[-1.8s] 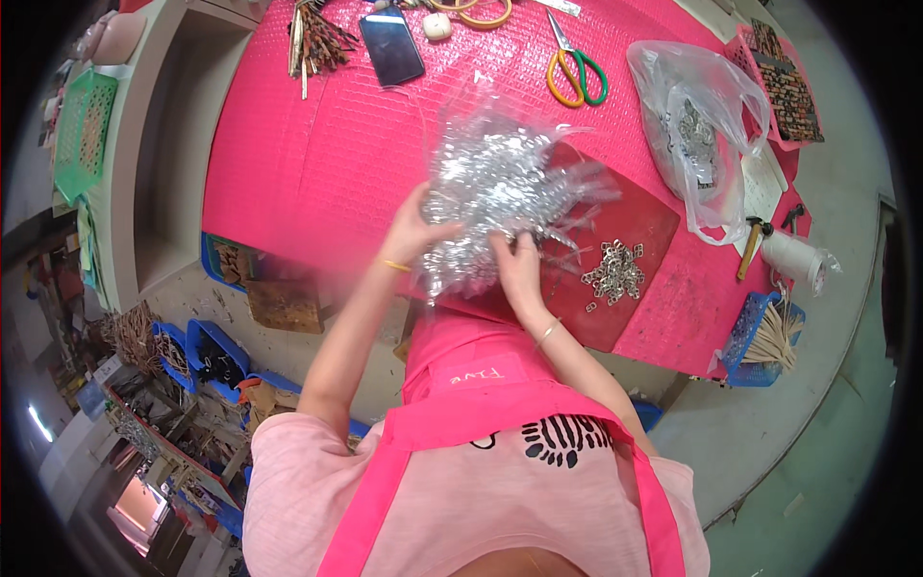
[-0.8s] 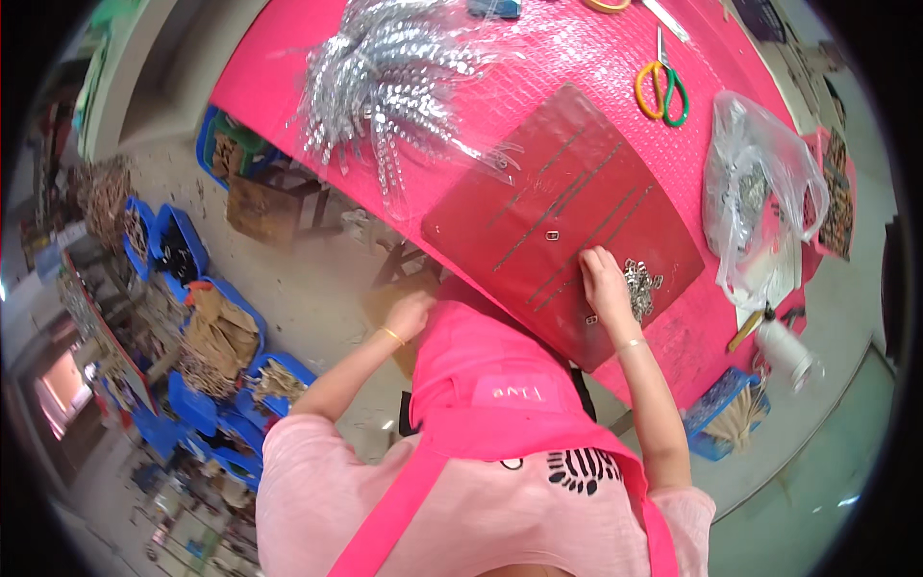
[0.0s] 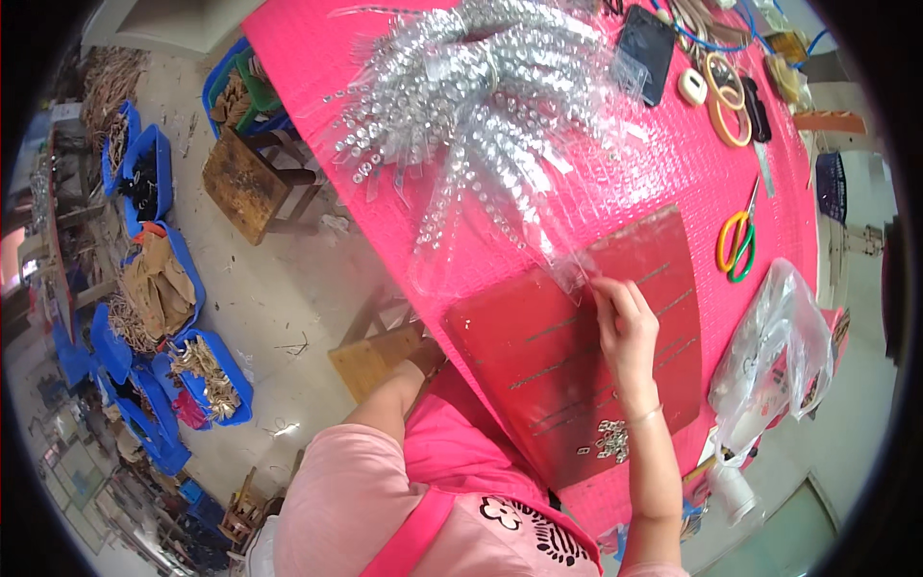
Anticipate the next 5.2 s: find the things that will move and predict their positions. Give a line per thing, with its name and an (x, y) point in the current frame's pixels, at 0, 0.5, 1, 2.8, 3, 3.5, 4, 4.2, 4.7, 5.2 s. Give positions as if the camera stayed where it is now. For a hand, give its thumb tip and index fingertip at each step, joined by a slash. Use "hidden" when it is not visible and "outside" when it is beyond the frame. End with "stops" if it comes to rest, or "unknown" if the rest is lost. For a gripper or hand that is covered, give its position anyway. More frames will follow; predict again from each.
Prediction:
bundle of clear rhinestone straps: (483, 43) (483, 43) (562, 20) (646, 378) (674, 382) (562, 291) (546, 293) (533, 283) (529, 282) (537, 308)
wooden stool: (378, 361) (378, 434) hidden hidden hidden hidden hidden hidden hidden hidden
small metal buckle: (588, 284) (579, 282) (621, 380) hidden hidden hidden hidden hidden hidden hidden
left hand: (439, 364)/(438, 359) (443, 263)/(456, 224) outside (700, 501)/(806, 321) (646, 440)/(712, 341) (503, 321)/(573, 232) (507, 301)/(527, 243) (530, 304)/(525, 256) (461, 320)/(485, 238) (471, 308)/(549, 284)
right hand: (602, 299)/(603, 283) (587, 295)/(593, 288) (613, 397)/(619, 386) (601, 391)/(616, 360) (580, 415)/(597, 395) (615, 415)/(628, 401) (526, 318)/(577, 268) (555, 321)/(584, 260) (515, 386)/(558, 370) (507, 385)/(517, 378)

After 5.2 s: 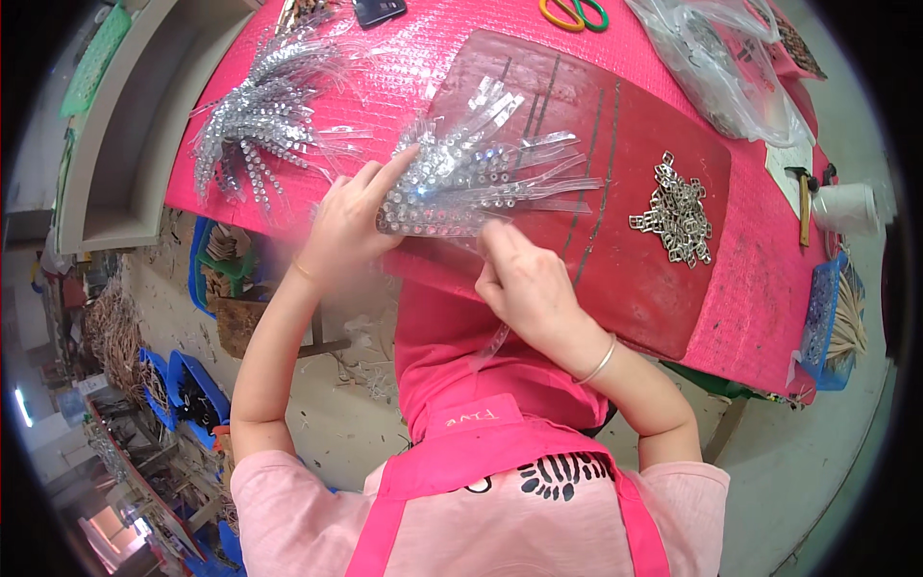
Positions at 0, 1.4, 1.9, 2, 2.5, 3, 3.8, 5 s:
small metal buckle: hidden (622, 261) (611, 263) (605, 269) (594, 285) (583, 298) (570, 301) (495, 311)
left hand: (402, 226)/(414, 143) (586, 271)/(583, 275) (592, 266)/(592, 267) (591, 271)/(591, 271) (585, 283)/(589, 281) (562, 294)/(564, 292) (537, 287)/(539, 281) (487, 317)/(500, 316)
right hand: (496, 268)/(491, 250) (634, 260)/(632, 246) (623, 260)/(614, 242) (619, 265)/(609, 248) (604, 279)/(598, 268) (598, 290)/(591, 280) (580, 296)/(577, 286) (504, 326)/(499, 302)

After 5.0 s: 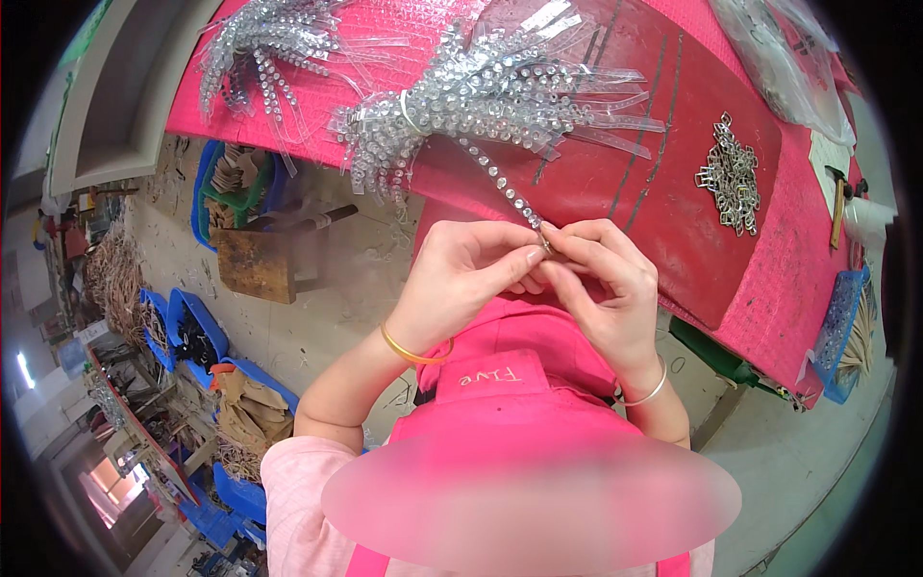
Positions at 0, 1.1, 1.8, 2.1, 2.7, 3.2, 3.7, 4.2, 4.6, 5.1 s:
small metal buckle: (545, 242) (554, 250) (587, 197) (582, 200) hidden hidden hidden hidden hidden hidden
small metal buckle: hidden hidden hidden hidden hidden hidden (675, 193) (652, 165) (639, 173) (638, 178)
left hand: (537, 248)/(549, 250) (538, 263)/(541, 255) (561, 202)/(563, 191) (564, 215)/(568, 201) (525, 293)/(533, 279) (584, 179)/(593, 170) (617, 159)/(617, 153) (629, 155)/(630, 155) (629, 167)/(627, 168) (613, 177)/(617, 169)
right hand: (553, 261)/(552, 231) (570, 257)/(570, 241) (615, 199)/(610, 195) (603, 206)/(603, 221) (608, 187)/(609, 190) (673, 219)/(678, 213) (681, 194)/(682, 188) (671, 163)/(664, 152) (654, 167)/(644, 160) (649, 173)/(639, 169)

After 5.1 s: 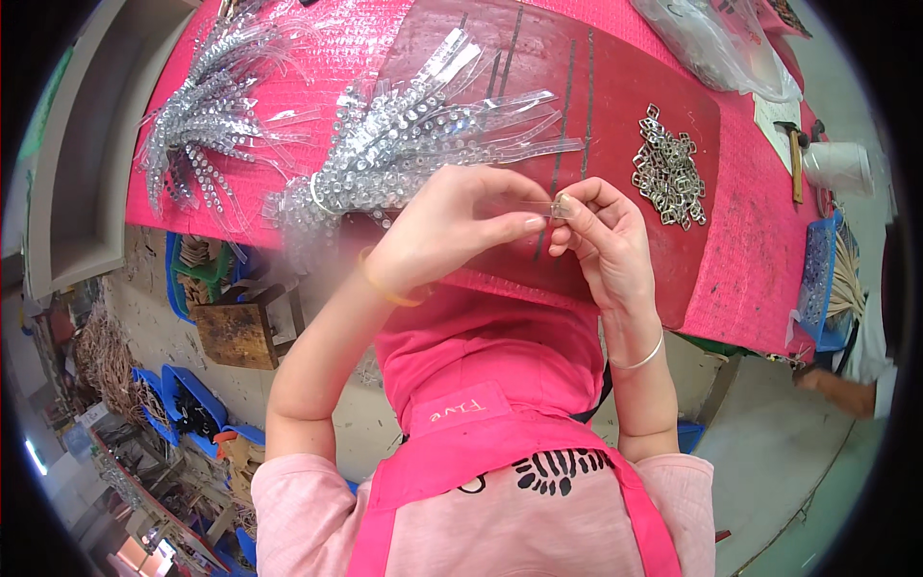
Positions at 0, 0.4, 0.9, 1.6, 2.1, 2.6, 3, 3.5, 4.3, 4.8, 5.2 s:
small metal buckle: (558, 208) (538, 220) (486, 254) (466, 247) (466, 248) (483, 212) (490, 181) (492, 183) (516, 187) (531, 189) (531, 189)
left hand: (530, 216)/(535, 203) (495, 230)/(496, 190) (473, 280)/(486, 260) (454, 268)/(469, 252) (448, 271)/(464, 261) (448, 220)/(468, 204) (472, 199)/(474, 183) (476, 205)/(478, 191) (455, 293)/(456, 282) (504, 240)/(499, 229) (537, 183)/(542, 177)
right hand: (568, 200)/(559, 196) (540, 219)/(543, 217) (493, 258)/(492, 235) (482, 243)/(479, 234) (479, 249)/(477, 239) (501, 204)/(488, 209) (526, 181)/(511, 170) (508, 188)/(508, 198) (552, 151)/(553, 145) (635, 181)/(634, 167) (638, 161)/(643, 154)

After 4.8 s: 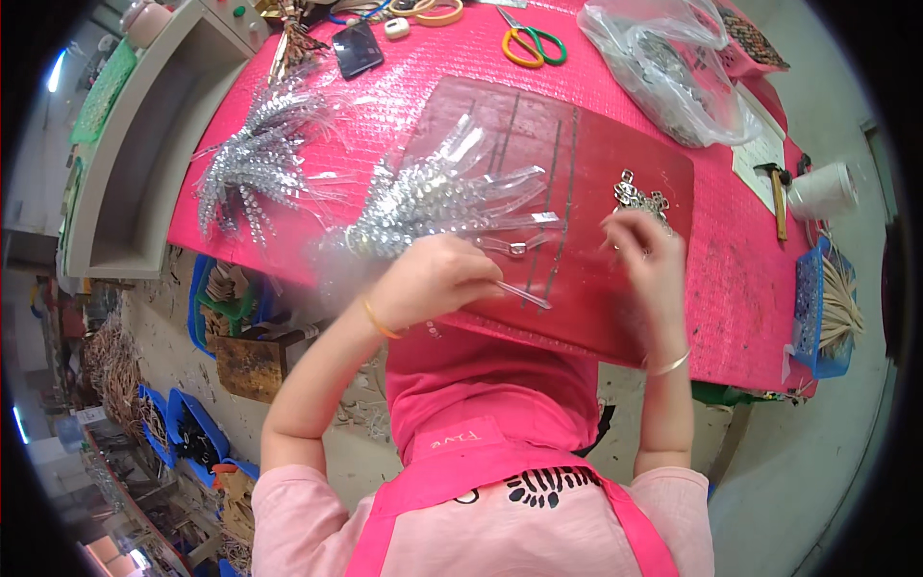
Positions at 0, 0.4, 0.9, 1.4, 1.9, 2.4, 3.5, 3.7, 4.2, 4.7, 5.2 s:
small metal buckle: hidden hidden (575, 237) (558, 229) (557, 229) (549, 246) (485, 282) (465, 293) (468, 293) stops
left hand: (495, 286)/(491, 278) (520, 240)/(525, 236) (524, 221)/(531, 223) (525, 222)/(529, 223) (540, 233)/(544, 235) (528, 247)/(533, 248) (467, 318)/(478, 316) (455, 305)/(470, 301) (451, 308)/(464, 306) stops
right hand: (606, 235)/(604, 224) (615, 221)/(619, 214) (590, 243)/(585, 234) (566, 230)/(577, 198) (567, 216)/(571, 186) (555, 234)/(563, 215) (496, 286)/(496, 276) (479, 296)/(477, 285) (482, 293)/(475, 283) (482, 296)/(481, 287) (490, 297)/(488, 285)

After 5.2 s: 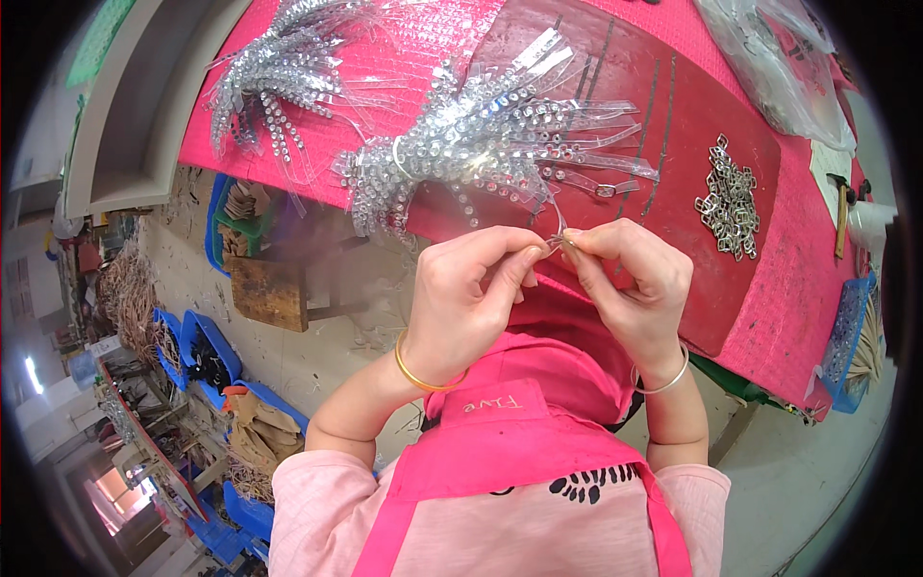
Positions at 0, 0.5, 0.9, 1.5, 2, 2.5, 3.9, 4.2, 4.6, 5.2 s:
small metal buckle: (558, 241) (577, 222) (583, 190) (585, 210) (582, 219) (584, 230) hidden hidden hidden hidden
small metal buckle: hidden hidden hidden hidden hidden hidden hidden (694, 213) (685, 186) (651, 214)
left hand: (532, 255)/(539, 248) (554, 232)/(576, 210) (568, 206)/(570, 191) (566, 217)/(570, 202) (568, 228)/(575, 208) (565, 235)/(579, 218) (616, 236)/(622, 221) (635, 191)/(638, 183) (642, 183)/(643, 179) (634, 209)/(636, 215)
right hand: (575, 250)/(580, 237) (591, 233)/(588, 220) (621, 198)/(604, 184) (599, 214)/(600, 223) (604, 219)/(598, 226) (601, 230)/(599, 223) (698, 205)/(704, 198) (697, 213)/(703, 205) (699, 187)/(691, 167) (665, 203)/(654, 193)

